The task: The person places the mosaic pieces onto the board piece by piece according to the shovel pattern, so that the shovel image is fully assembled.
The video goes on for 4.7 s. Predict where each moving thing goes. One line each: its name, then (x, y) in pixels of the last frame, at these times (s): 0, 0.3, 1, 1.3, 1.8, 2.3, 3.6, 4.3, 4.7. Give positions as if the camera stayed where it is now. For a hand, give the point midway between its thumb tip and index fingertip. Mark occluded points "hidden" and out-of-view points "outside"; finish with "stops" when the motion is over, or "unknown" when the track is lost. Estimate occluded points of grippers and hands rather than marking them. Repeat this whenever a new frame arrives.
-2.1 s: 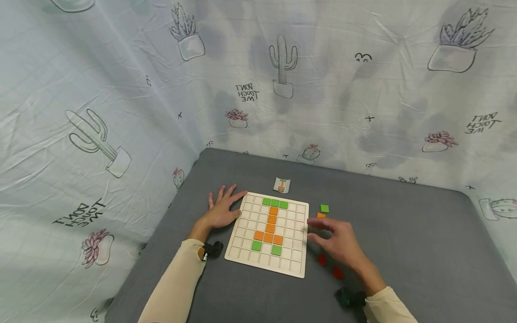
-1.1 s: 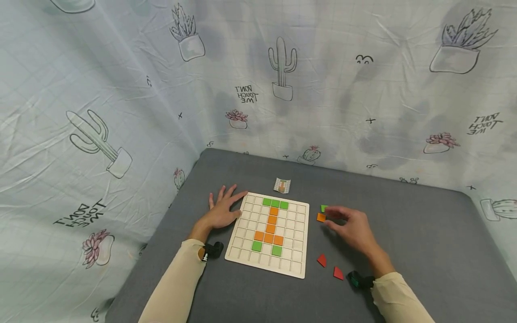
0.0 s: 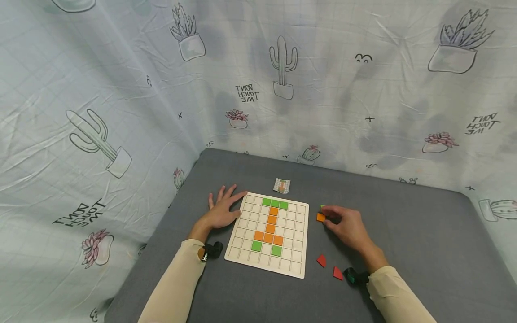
orange square tile: (321, 217) (323, 218) (316, 226) (309, 233) (296, 241) (281, 244) (268, 247) stops
right hand: (322, 217) (324, 218) (318, 228) (311, 234) (297, 243) (281, 246) (265, 250) (265, 250) (273, 245)

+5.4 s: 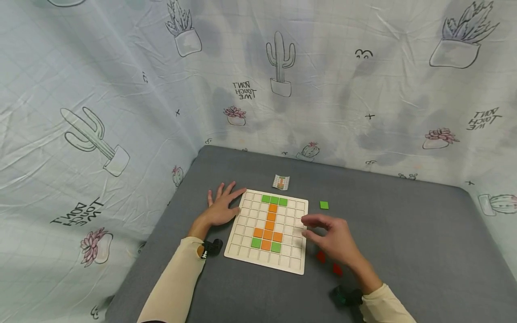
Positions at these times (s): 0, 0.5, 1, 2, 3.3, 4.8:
green square tile: (324, 205) (324, 205) (324, 205) (324, 205) (324, 205) (320, 220)
right hand: (301, 229) (320, 219) (332, 208) (328, 201) (324, 204) (323, 222)

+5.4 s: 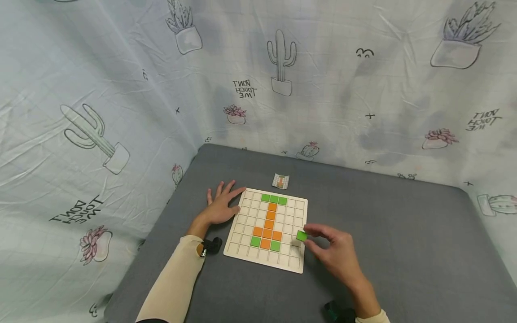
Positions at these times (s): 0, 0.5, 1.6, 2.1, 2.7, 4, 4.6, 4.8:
green square tile: (302, 236) (284, 244) (265, 254) stops
right hand: (303, 238) (283, 245) (262, 256) (261, 257) (260, 257) (297, 257) (322, 261) (327, 264)

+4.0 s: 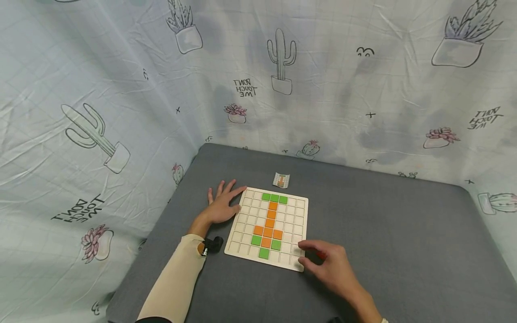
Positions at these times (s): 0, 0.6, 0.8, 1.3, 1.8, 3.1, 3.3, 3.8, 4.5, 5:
red quarter-circle tile: (336, 267) (336, 267) (336, 267) (336, 267) (335, 267) (334, 267) (334, 267) (333, 269) (331, 267) (309, 256)
right hand: (298, 255) (322, 259) (328, 263) (332, 266) (332, 266) (333, 267) (332, 268) (330, 272) (328, 268) (306, 258)

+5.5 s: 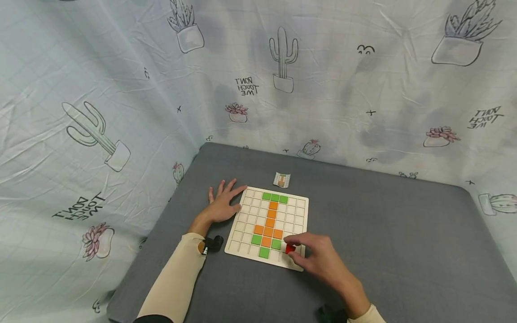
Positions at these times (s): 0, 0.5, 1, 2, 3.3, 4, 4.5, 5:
red quarter-circle tile: (290, 249) (277, 253) stops
red quarter-circle tile: (321, 253) (321, 253) (321, 253) hidden (321, 249) (318, 246) (326, 240) (321, 241)
right hand: (285, 250) (271, 255) (267, 258) (288, 246) (324, 247) (318, 246) (327, 239) (319, 241)

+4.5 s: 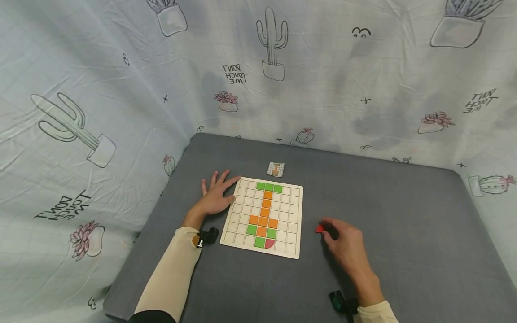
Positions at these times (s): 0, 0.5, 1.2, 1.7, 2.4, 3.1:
red quarter-circle tile: (320, 230) (316, 231) (295, 231) (266, 233) (250, 239) hidden
right hand: (321, 229) (313, 231) (292, 233) (261, 237) (243, 242) unknown

